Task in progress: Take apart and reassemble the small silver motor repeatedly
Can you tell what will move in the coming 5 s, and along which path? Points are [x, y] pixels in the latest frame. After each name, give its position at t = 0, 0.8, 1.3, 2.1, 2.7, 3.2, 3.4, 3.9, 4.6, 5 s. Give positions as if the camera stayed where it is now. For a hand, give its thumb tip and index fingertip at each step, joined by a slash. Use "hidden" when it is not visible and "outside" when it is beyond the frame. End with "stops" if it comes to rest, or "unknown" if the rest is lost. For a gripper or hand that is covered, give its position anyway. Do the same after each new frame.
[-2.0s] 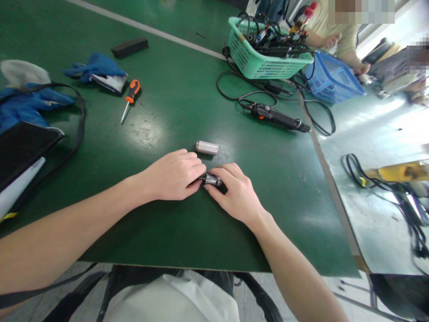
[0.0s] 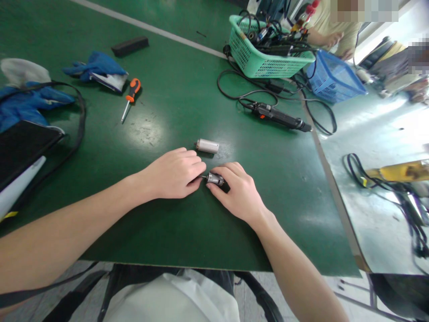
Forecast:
dark silver motor with black end: [215, 179] [254, 174] [319, 175] stops
bright silver cylindrical motor: [208, 146] [208, 146] [208, 146] [208, 153] [214, 175] [213, 176] [213, 175] [213, 175] stops
left hand: [200, 178]/[195, 177] [207, 184]/[194, 177] [201, 175]/[194, 175] [195, 167]/[191, 165] [199, 174]/[198, 171] [200, 173]/[196, 172] stops
right hand: [211, 183]/[209, 176] [254, 176]/[243, 169] [316, 176]/[309, 168] [207, 156]/[202, 149] [216, 178]/[206, 172] [210, 178]/[205, 174] [211, 178]/[205, 172] [210, 179]/[206, 170] stops

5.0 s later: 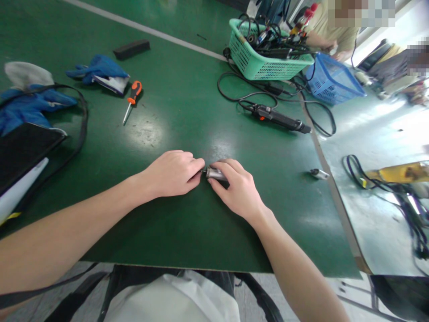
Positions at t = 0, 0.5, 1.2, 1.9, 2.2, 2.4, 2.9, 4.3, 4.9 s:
dark silver motor with black end: [319, 174] [319, 174] [319, 174] [319, 174] [319, 174] [319, 174] hidden hidden [208, 157]
bright silver cylindrical motor: [216, 174] [216, 174] [216, 174] [215, 174] [215, 174] [211, 173] [269, 143] hidden [209, 148]
right hand: [213, 178]/[208, 169] [213, 178]/[209, 169] [213, 178]/[209, 169] [213, 178]/[209, 169] [213, 179]/[208, 166] [216, 179]/[202, 168] [269, 146]/[260, 141] [228, 146]/[221, 145] [208, 155]/[209, 146]

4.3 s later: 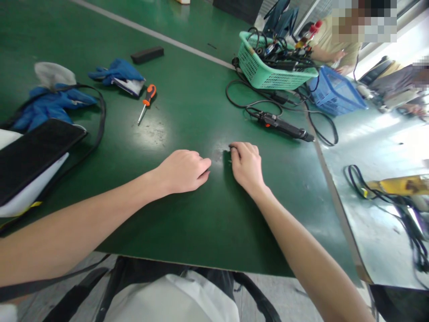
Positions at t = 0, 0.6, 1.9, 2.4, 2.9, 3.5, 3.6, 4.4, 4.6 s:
dark silver motor with black end: hidden [223, 158] [227, 181] stops
bright silver cylindrical motor: hidden [221, 150] [232, 105] stops
left hand: [207, 171]/[200, 172] [205, 168]/[200, 168] [211, 183]/[205, 182] [213, 185]/[206, 183] [212, 184]/[207, 182] stops
right hand: [236, 150]/[229, 149] [218, 157]/[219, 149] [222, 186]/[220, 180] stops

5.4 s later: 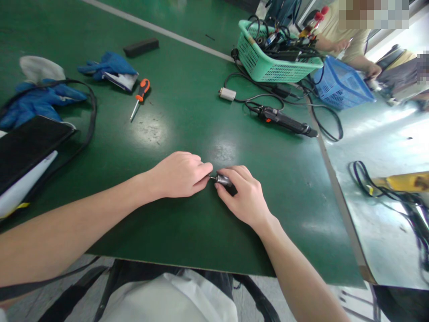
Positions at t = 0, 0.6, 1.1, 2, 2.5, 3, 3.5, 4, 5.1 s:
dark silver motor with black end: [223, 181] [223, 181] [223, 180] [222, 181] [268, 176] [323, 183] stops
bright silver cylindrical motor: [227, 94] [227, 94] [227, 94] [227, 94] [227, 94] [227, 94] [227, 94] [227, 94] [220, 102]
right hand: [221, 183]/[217, 175] [221, 183]/[216, 175] [221, 183]/[216, 176] [221, 184]/[213, 176] [267, 178]/[258, 170] [319, 185]/[311, 177] [258, 159]/[262, 139] [217, 151]/[214, 150] [220, 105]/[224, 96]

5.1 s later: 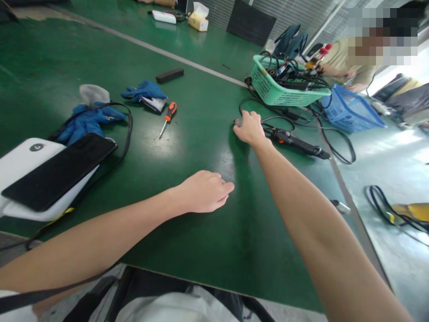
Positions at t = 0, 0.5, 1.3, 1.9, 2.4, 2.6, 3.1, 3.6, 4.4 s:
bright silver cylindrical motor: [239, 123] [241, 182] [242, 190] stops
left hand: [225, 194]/[222, 194] [226, 190]/[219, 187] [223, 189]/[220, 185] [226, 188]/[220, 186] [225, 188]/[219, 185] [225, 187]/[220, 185] [223, 185]/[219, 184] [225, 186]/[219, 185] [226, 187]/[220, 186]
right hand: [236, 124]/[240, 116] [238, 186]/[235, 177] [234, 195]/[229, 182] [232, 194]/[229, 183] stops

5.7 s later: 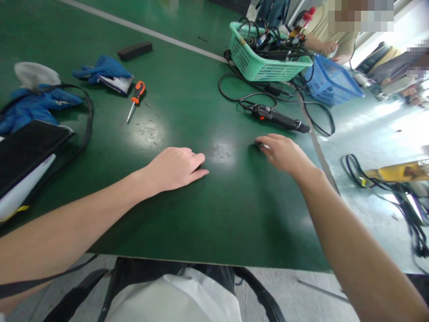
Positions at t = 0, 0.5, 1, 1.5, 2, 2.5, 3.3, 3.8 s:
dark silver motor with black end: hidden [313, 169] [275, 165] [205, 158] [216, 171] [216, 174] stops
bright silver cylindrical motor: [261, 145] hidden hidden hidden [213, 154] [218, 153] stops
left hand: [205, 171]/[195, 167] [205, 171]/[196, 168] [198, 166]/[193, 168] [196, 160]/[197, 160] [200, 167]/[212, 157] [199, 165]/[213, 154] [205, 178]/[203, 177] [207, 176]/[203, 175]
right hand: [264, 149]/[255, 142] [308, 168]/[301, 160] [243, 156]/[232, 148] [212, 160]/[202, 143] [212, 176]/[210, 167] [216, 179]/[212, 175] [213, 178]/[209, 170] [213, 178]/[209, 172]

